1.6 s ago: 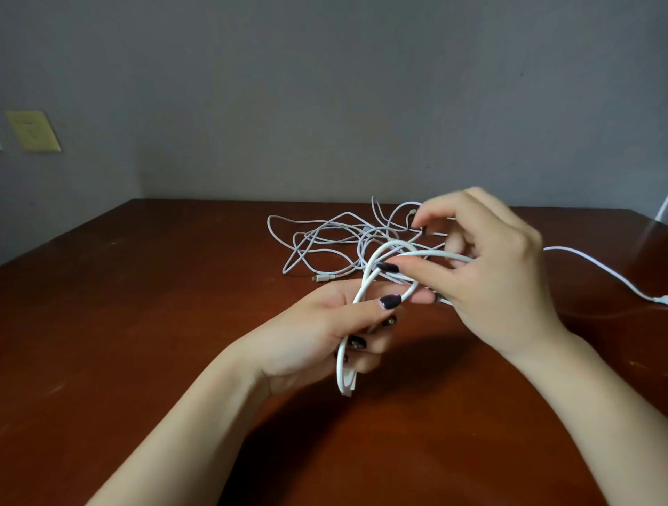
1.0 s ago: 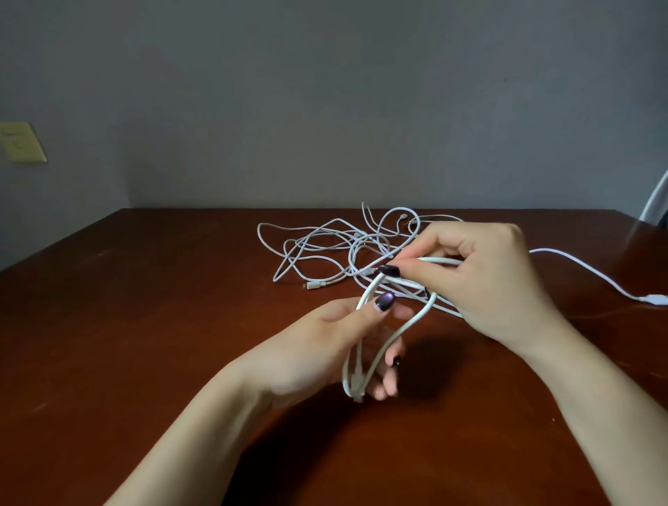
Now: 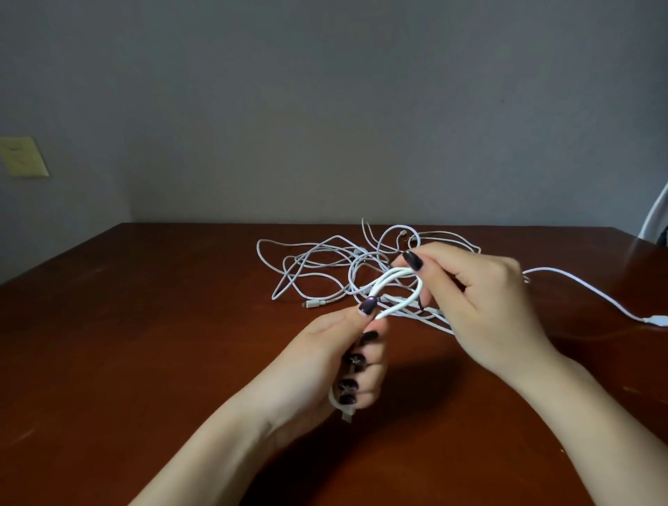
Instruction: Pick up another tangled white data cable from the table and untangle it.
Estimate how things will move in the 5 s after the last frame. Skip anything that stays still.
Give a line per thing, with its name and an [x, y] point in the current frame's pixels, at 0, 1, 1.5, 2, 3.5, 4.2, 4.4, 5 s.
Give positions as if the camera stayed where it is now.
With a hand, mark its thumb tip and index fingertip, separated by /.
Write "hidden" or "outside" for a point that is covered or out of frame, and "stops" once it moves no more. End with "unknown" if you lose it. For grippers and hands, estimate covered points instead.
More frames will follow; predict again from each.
thick white USB data cable: [378, 305] [296, 282] [307, 281] [295, 281] [335, 295] [290, 289] [302, 289] [367, 335]
left hand: [344, 293]/[349, 342] [288, 274]/[310, 283] [292, 270]/[322, 289] [296, 284]/[304, 288] [331, 287]/[319, 316] [298, 267]/[294, 298] [313, 274]/[307, 309] [362, 385]/[368, 362]
right hand: [417, 251]/[399, 268] [351, 328]/[318, 307] [343, 329]/[314, 312] [321, 349]/[295, 324] [378, 339]/[375, 337] [364, 385]/[360, 389] [358, 396]/[360, 404] [376, 336]/[403, 304]

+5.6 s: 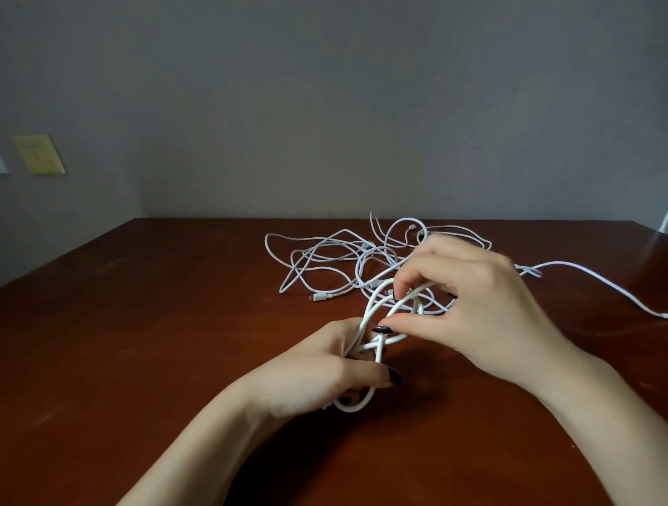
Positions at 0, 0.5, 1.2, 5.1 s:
thick white USB data cable: [376, 339] [382, 345] [384, 337] [287, 289]
left hand: [396, 374]/[394, 348] [407, 366]/[406, 364] [414, 339]/[407, 364] [285, 256]/[301, 272]
right hand: [376, 328]/[398, 300] [376, 321]/[376, 291] [380, 305]/[390, 307] [352, 345]/[352, 351]

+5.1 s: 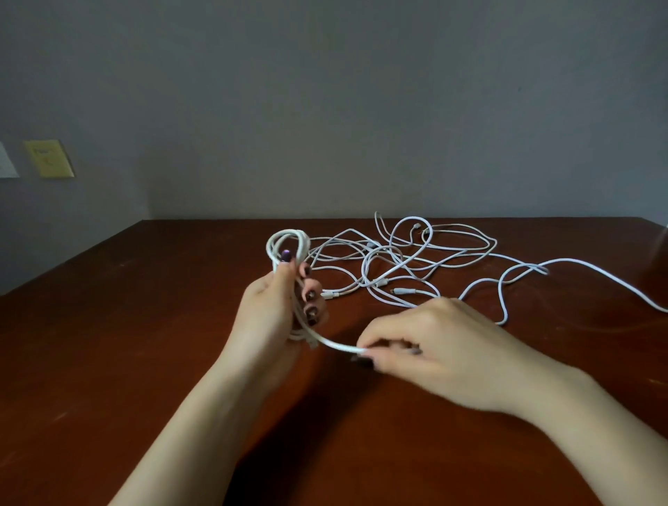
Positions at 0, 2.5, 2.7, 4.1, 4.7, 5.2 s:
thick white USB data cable: [295, 287] [379, 320] [336, 291] hidden hidden [384, 290]
right hand: [361, 342]/[360, 348] [384, 289]/[378, 286] [383, 314]/[389, 315] unknown

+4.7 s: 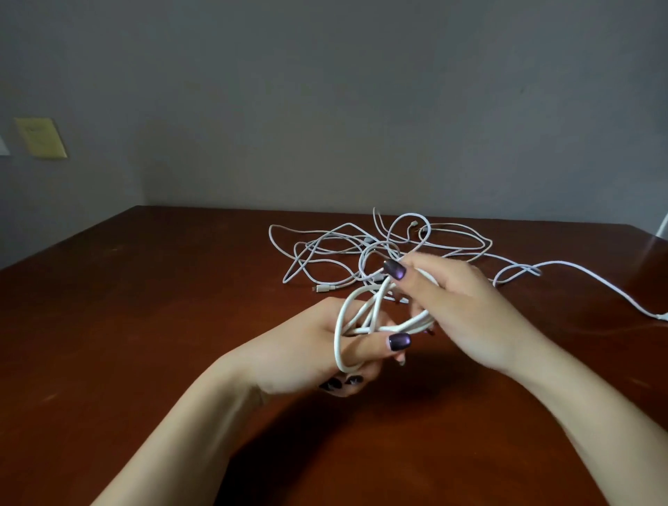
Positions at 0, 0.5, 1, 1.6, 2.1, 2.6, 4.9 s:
thick white USB data cable: hidden [385, 283] [374, 280] [360, 282] [359, 277] [400, 293] [419, 375]

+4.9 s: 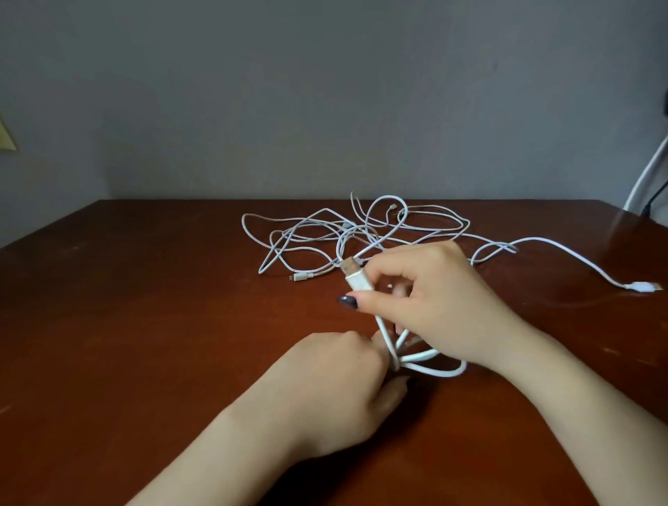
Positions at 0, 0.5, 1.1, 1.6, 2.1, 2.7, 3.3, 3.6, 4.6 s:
thick white USB data cable: [397, 358] [377, 306] [354, 247] [323, 254] [326, 261] [349, 266] [355, 265] [357, 267] [368, 268]

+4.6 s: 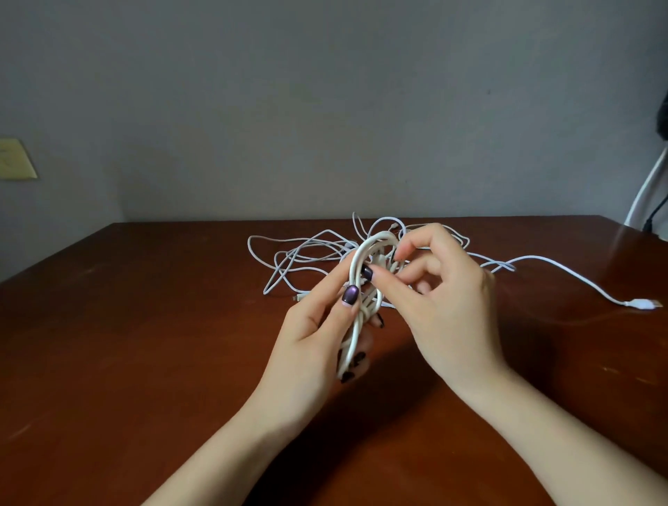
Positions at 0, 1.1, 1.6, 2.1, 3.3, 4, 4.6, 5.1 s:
thick white USB data cable: [363, 292] [359, 283] [353, 282] [353, 290] [361, 302] [362, 291] [353, 305] [370, 280]
left hand: [365, 288]/[387, 245] [352, 291]/[348, 261] [342, 283]/[352, 273] [351, 297]/[339, 283] [364, 311]/[367, 297] [361, 307]/[351, 264] [355, 311]/[342, 298] [336, 275]/[338, 263]
right hand: [370, 265]/[400, 263] [390, 253]/[379, 245] [393, 243]/[376, 252] [377, 272]/[359, 271] [364, 268]/[363, 268] [395, 232]/[381, 265] [377, 255]/[377, 288] [409, 224]/[394, 257]

